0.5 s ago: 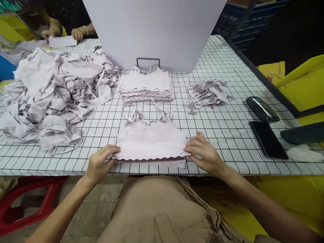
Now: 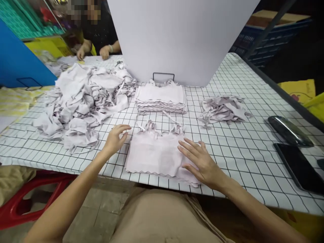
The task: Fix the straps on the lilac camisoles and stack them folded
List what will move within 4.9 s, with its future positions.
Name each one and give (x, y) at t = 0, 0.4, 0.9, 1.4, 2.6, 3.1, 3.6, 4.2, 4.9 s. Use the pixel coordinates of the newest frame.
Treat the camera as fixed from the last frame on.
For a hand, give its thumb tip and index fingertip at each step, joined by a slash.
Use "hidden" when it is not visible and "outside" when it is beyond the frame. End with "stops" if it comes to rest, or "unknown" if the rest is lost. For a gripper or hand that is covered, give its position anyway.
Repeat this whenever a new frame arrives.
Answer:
lilac camisole: (156, 154) (161, 154) (158, 153) (159, 156) (160, 158) (159, 158) (162, 158) (160, 160) (159, 159)
left hand: (127, 133)/(133, 130) (139, 119)/(137, 120) (143, 118)/(145, 120) (147, 121)/(150, 124) (149, 133)/(147, 134) (149, 137)/(148, 138) (149, 148)/(148, 146) (150, 147)/(149, 149) (150, 147)/(149, 149)
right hand: (182, 165)/(175, 148) (155, 129)/(150, 125) (149, 121)/(149, 123) (147, 131)/(148, 134) (147, 131)/(148, 129) (148, 136)/(147, 137) (152, 140)/(152, 143) (149, 145)/(149, 147) (148, 145)/(149, 147)

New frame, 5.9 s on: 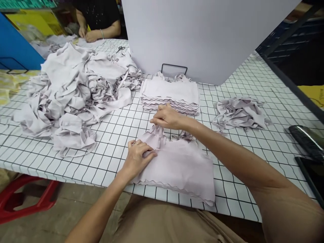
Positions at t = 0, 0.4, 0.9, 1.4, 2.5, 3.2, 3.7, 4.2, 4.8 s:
lilac camisole: (173, 165) (171, 167) (175, 167) (193, 173) (186, 175) (198, 183) (195, 180) (190, 174) (176, 162)
left hand: (155, 153)/(152, 154) (160, 171)/(161, 149) (177, 137)/(176, 131) (200, 139)/(196, 134) (192, 144)/(196, 147) (223, 146)/(222, 148) (220, 167)/(210, 162) (194, 158)/(193, 154) (185, 158)/(184, 159)
right hand: (149, 121)/(160, 127) (162, 161)/(157, 141) (189, 121)/(191, 123) (204, 115)/(204, 114) (226, 145)/(226, 148) (216, 159)/(211, 158) (216, 145)/(217, 150) (206, 154)/(201, 154) (189, 154)/(189, 158)

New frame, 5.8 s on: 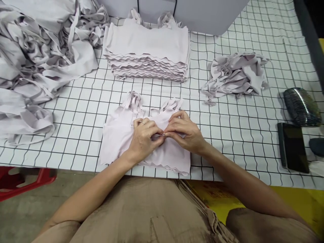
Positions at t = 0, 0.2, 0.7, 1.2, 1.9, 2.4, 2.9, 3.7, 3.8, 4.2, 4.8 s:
lilac camisole: hidden hidden hidden hidden hidden hidden (248, 77) outside outside hidden hidden
left hand: (163, 133)/(162, 136) (164, 133)/(162, 136) (164, 133)/(162, 136) (164, 133)/(162, 136) (165, 135)/(161, 135) (155, 146)/(158, 128) (145, 137)/(157, 123) unknown
right hand: (164, 132)/(165, 136) (165, 132)/(165, 135) (165, 131)/(165, 135) (165, 132)/(164, 135) (171, 106)/(178, 113) (171, 129)/(165, 110) (240, 87)/(237, 89) unknown

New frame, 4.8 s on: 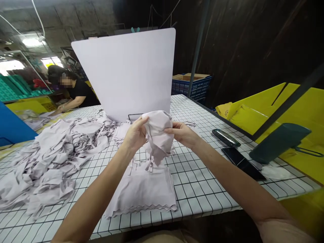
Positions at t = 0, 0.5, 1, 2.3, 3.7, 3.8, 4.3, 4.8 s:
lilac camisole: (159, 133) (142, 123) (129, 130) (140, 143) (135, 130) (133, 129) (131, 116) (149, 141)
left hand: (151, 116)/(154, 115) (141, 122)/(137, 104) (128, 128)/(124, 110) (126, 123)/(141, 125) (103, 132)/(98, 141) (102, 131)/(98, 140) (102, 116)/(100, 116) (141, 133)/(144, 125)
right hand: (164, 130)/(162, 127) (152, 112)/(150, 117) (137, 119)/(134, 130) (134, 120)/(138, 121) unknown

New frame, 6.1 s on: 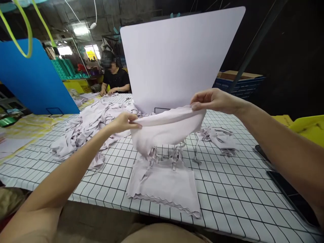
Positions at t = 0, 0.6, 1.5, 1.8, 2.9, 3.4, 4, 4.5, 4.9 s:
lilac camisole: (166, 129) (164, 155) (163, 177) (164, 179) (162, 178) (162, 178) (164, 181) stops
right hand: (191, 107)/(193, 106) (192, 157)/(191, 161) (197, 209)/(191, 201) (192, 208)/(185, 188) (145, 129)/(145, 131) (148, 147)/(146, 145) (154, 157)/(155, 159) (156, 165)/(156, 168) (155, 165)/(155, 168)

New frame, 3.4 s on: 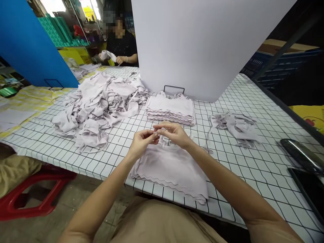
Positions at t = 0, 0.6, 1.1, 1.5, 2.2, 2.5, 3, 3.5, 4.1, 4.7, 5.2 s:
lilac camisole: (169, 165) (170, 166) (168, 165) (168, 166) (168, 166) (168, 166) (170, 162) (168, 163) (176, 164) (185, 168) (184, 167)
left hand: (161, 134)/(158, 134) (159, 153)/(155, 150) (163, 153)/(160, 157) (163, 153)/(159, 157) (163, 154)/(159, 157) (164, 153)/(159, 158) (161, 154)/(157, 156) (162, 141)/(162, 141) (197, 131)/(191, 132) (206, 144)/(205, 147) (202, 143)/(200, 145)
right hand: (156, 130)/(153, 128) (161, 142)/(161, 144) (162, 149)/(162, 152) (161, 150)/(161, 153) (162, 150)/(162, 153) (164, 151)/(164, 156) (157, 129)/(163, 134) (175, 130)/(181, 131) (193, 147)/(195, 151) (202, 144)/(199, 139) (204, 143)/(201, 140)

